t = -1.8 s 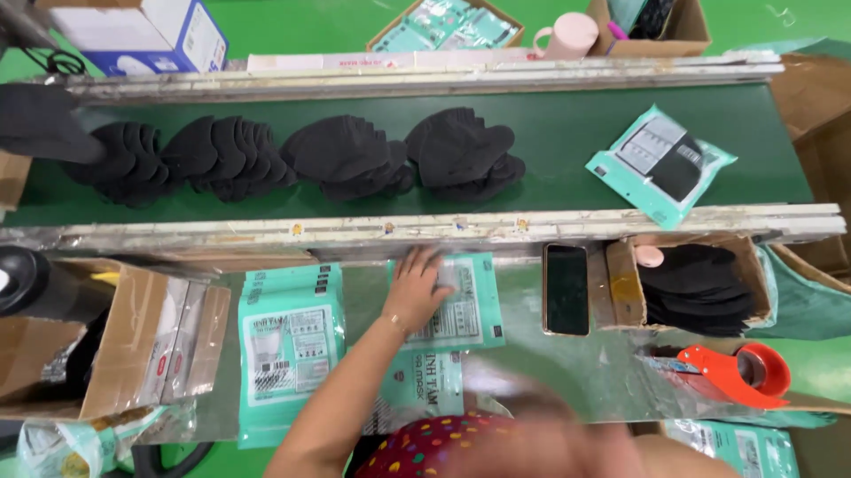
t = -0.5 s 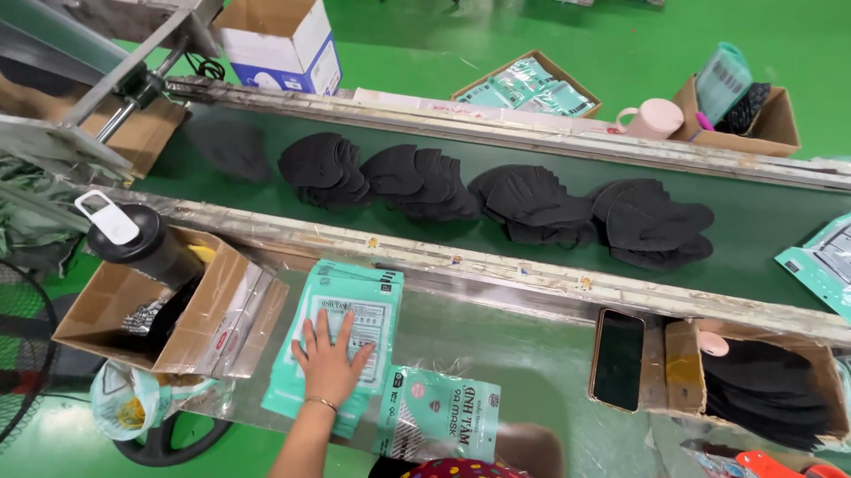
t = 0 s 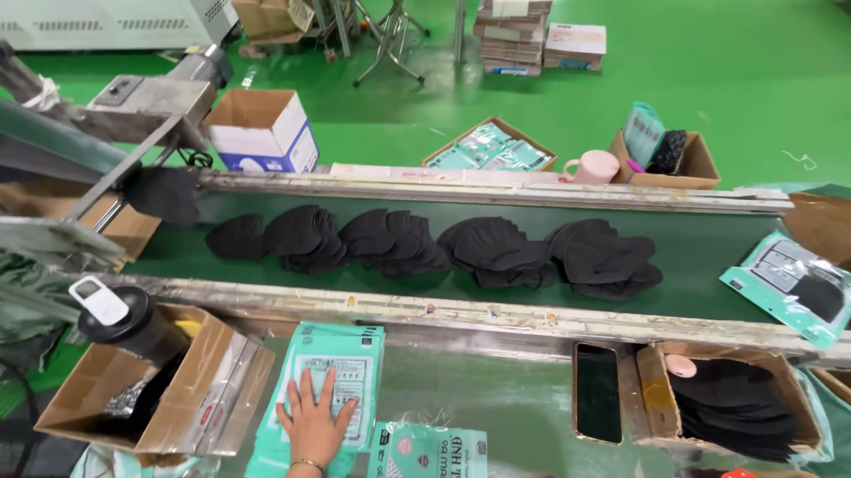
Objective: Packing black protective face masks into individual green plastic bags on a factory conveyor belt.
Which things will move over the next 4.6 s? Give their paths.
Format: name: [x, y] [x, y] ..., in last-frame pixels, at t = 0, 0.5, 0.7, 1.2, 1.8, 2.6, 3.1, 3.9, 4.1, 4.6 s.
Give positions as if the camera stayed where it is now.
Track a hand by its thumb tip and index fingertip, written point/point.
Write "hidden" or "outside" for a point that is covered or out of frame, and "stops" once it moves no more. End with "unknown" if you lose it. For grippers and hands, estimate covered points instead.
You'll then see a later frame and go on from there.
stack of black face masks: [602, 258] [602, 258] [602, 258] [586, 268] [472, 368] [482, 384] [480, 410] [508, 372] [501, 391] [474, 397]
green plastic mask bag: [327, 393] [329, 390] [329, 387] [329, 387] [329, 387] [329, 387] [328, 378] [420, 362] [424, 378] [449, 413]
left hand: [354, 405]/[332, 373] [367, 394]/[346, 361] [449, 430]/[445, 399] [493, 454]/[494, 425] [437, 378]/[444, 357] [462, 431]/[444, 350] [398, 368]/[403, 356] [440, 406]/[447, 399] [452, 416]/[464, 408] [459, 368]/[456, 369]

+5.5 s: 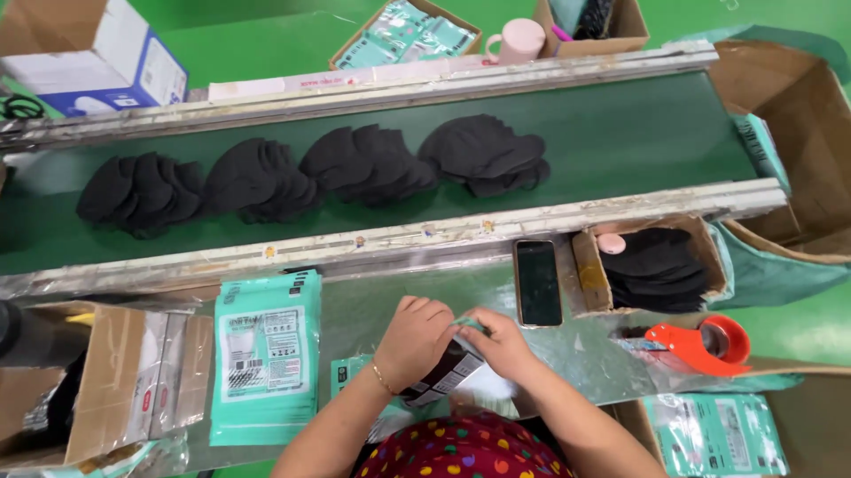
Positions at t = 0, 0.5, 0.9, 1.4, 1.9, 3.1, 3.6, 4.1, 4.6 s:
stack of black face masks: [448, 365] [456, 356] [459, 340] [683, 165] [690, 119] stops
stack of black face masks: [483, 154] [483, 154] [483, 154] [515, 144] [550, 283] [448, 322] [435, 332] [435, 307] [388, 357]
green plastic mask bag: [444, 362] [464, 354] [475, 339] [688, 147] [674, 114] stops
green plastic mask bag: [267, 355] [267, 355] [267, 355] [267, 355] [267, 355] [251, 357] [289, 330] [371, 339] [393, 346]
left hand: [454, 331]/[451, 327] [472, 321]/[469, 318] [477, 309]/[471, 307] [550, 181]/[544, 143] [496, 290]/[527, 259] [271, 305]/[259, 297] [334, 331]/[334, 321] [392, 321]/[378, 298] [406, 302]/[404, 300]
right hand: [462, 332]/[460, 329] [474, 326]/[471, 317] [491, 332]/[494, 330] [598, 282]/[581, 267] [539, 294]/[572, 261] [456, 340]/[451, 321] [450, 350]/[442, 339] [437, 334]/[436, 327] [429, 362]/[427, 353]

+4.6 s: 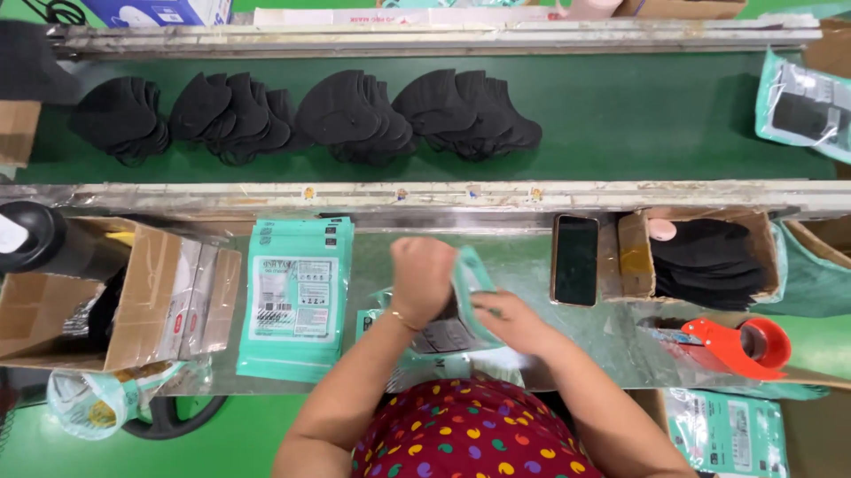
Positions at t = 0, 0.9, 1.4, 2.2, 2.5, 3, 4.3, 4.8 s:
stack of black face masks: [444, 319] [470, 314] [507, 291] [603, 203] [807, 110] stops
stack of black face masks: [465, 113] [465, 113] [465, 113] [465, 113] [576, 118] [575, 295] [486, 300] [501, 278]
green plastic mask bag: [449, 308] [480, 308] [528, 279] [637, 207] [798, 99] stops
green plastic mask bag: [295, 297] [295, 297] [295, 297] [295, 297] [295, 297] [295, 297] [302, 299] [412, 292]
left hand: [460, 265]/[458, 262] [486, 276]/[478, 275] [519, 268]/[510, 263] [570, 176]/[564, 152] [609, 159]/[599, 110] [532, 302]/[565, 265] [321, 260]/[314, 256] [440, 320]/[456, 312]
right hand: [469, 327]/[468, 318] [497, 296]/[498, 290] [529, 292]/[532, 268] [657, 251]/[653, 250] [638, 263]/[627, 249] [568, 314]/[590, 268] [496, 319]/[488, 298] [484, 297]/[482, 292]

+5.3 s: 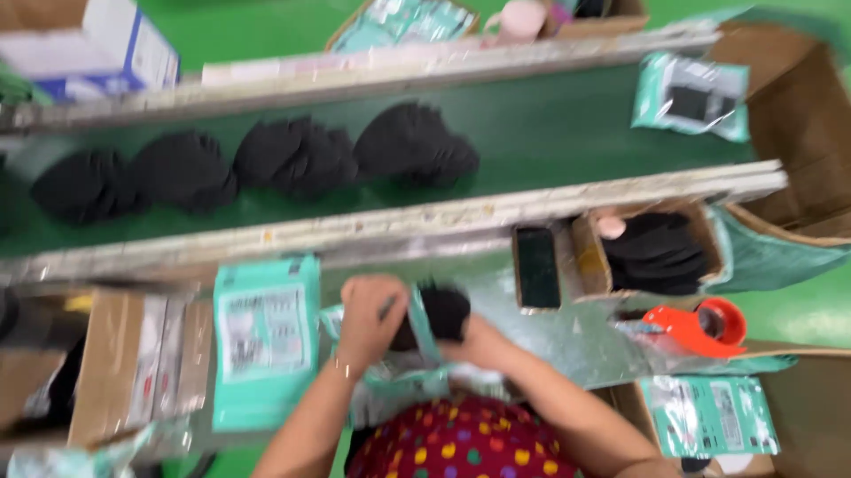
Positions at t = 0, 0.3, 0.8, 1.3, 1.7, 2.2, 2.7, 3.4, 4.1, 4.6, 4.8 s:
stack of black face masks: [433, 316] [426, 328] [411, 355] [448, 275] [638, 119] stops
stack of black face masks: [415, 145] [415, 145] [415, 145] [415, 145] [412, 157] [440, 304] [454, 323] [447, 289] [427, 319] [394, 361] [389, 355]
green plastic mask bag: [392, 332] [406, 343] [404, 350] [458, 280] [625, 114] stops
green plastic mask bag: [266, 340] [266, 340] [266, 340] [266, 340] [266, 340] [266, 340] [250, 344] [342, 307] [384, 357] [383, 360] [380, 344]
left hand: [406, 306]/[402, 303] [431, 320]/[435, 314] [429, 320]/[426, 317] [415, 243]/[411, 223] [429, 191]/[434, 173] [431, 339]/[413, 267] [285, 290]/[281, 280] [383, 339]/[388, 331] [383, 311]/[373, 291] [404, 302]/[405, 306] [404, 294]/[403, 297]
right hand: [438, 348]/[430, 329] [424, 355]/[419, 341] [437, 320]/[437, 316] [504, 282]/[500, 282] [505, 284]/[511, 258] [438, 336]/[457, 266] [461, 331]/[450, 311] [437, 316]/[437, 314] [431, 338]/[423, 321] [430, 350]/[425, 339] [429, 355]/[430, 343]

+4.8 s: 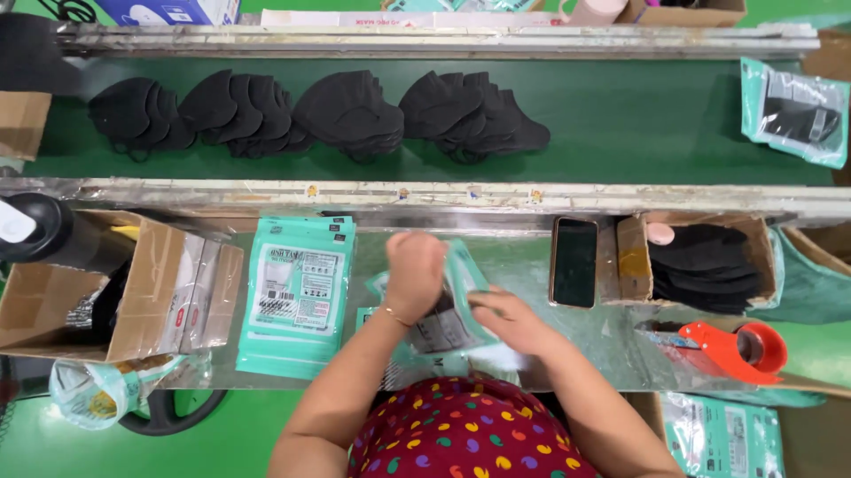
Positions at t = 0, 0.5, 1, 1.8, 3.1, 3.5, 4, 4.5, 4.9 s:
stack of black face masks: [439, 319] [457, 328] [673, 175] [711, 104] [711, 104] [711, 104] [711, 104] hidden hidden
stack of black face masks: [472, 114] [472, 114] [472, 114] [482, 272] [480, 267] [479, 279] [436, 323] [436, 305] [446, 328]
green plastic mask bag: [436, 305] [460, 321] [646, 166] [704, 96] [704, 96] [704, 96] [704, 96] [704, 96] hidden
green plastic mask bag: [295, 295] [295, 295] [295, 295] [295, 295] [397, 256] [412, 308] [432, 316] [436, 297] [449, 321]
green plastic mask bag: hidden hidden hidden hidden [410, 233] [424, 251] stops
left hand: [459, 261]/[457, 264] [477, 285]/[471, 283] [477, 162]/[454, 125] [468, 316]/[456, 239] [409, 291]/[417, 281] [444, 286]/[441, 268] [458, 279]/[451, 276] [434, 256]/[428, 254] [456, 288]/[452, 283]
right hand: [469, 326]/[471, 315] [485, 297]/[485, 294] [612, 254]/[601, 246] [480, 314]/[495, 264] [471, 296]/[469, 277] [466, 308]/[464, 290] [467, 330]/[455, 316] [464, 304]/[465, 289] [469, 293]/[470, 289]

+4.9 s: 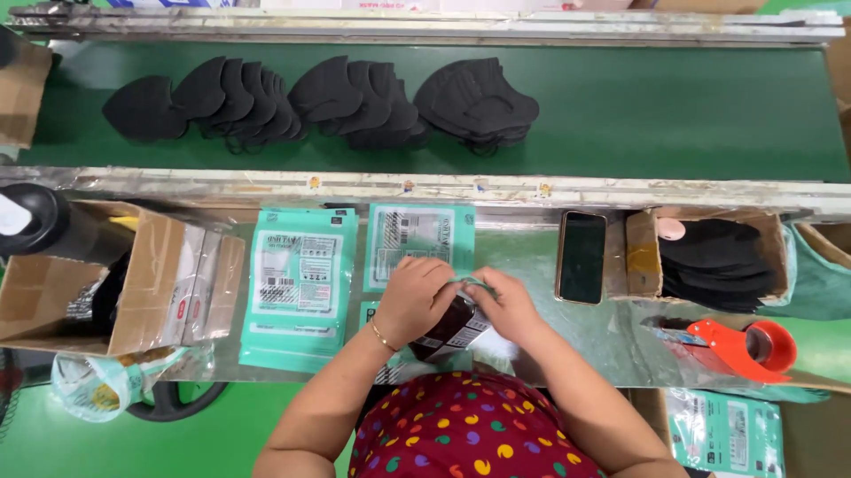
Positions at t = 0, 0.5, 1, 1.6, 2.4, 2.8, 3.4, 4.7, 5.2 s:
stack of black face masks: [447, 328] [614, 189] [745, 89] stops
stack of black face masks: [476, 102] [476, 102] [545, 183] [527, 283] [532, 286] [541, 269] [522, 272] [471, 313] [483, 299]
green plastic mask bag: [449, 321] [616, 189] [761, 80] stops
green plastic mask bag: [420, 248] [420, 248] [420, 248] [423, 238] [420, 249] [436, 250] [447, 264] [468, 309] [475, 298]
left hand: [457, 286]/[452, 280] [449, 184]/[445, 159] [510, 185]/[530, 168] [459, 244]/[477, 224] [455, 257]/[460, 252] [460, 295]/[468, 289] [476, 305]/[495, 294] [488, 287]/[483, 281] [483, 285]/[482, 277]
right hand: [470, 290]/[471, 285] [599, 244]/[589, 241] [567, 270]/[602, 242] [517, 292]/[520, 266] [513, 308]/[518, 290] [524, 290]/[522, 280] [503, 303]/[502, 291] [492, 286]/[489, 278] [491, 287]/[488, 276]

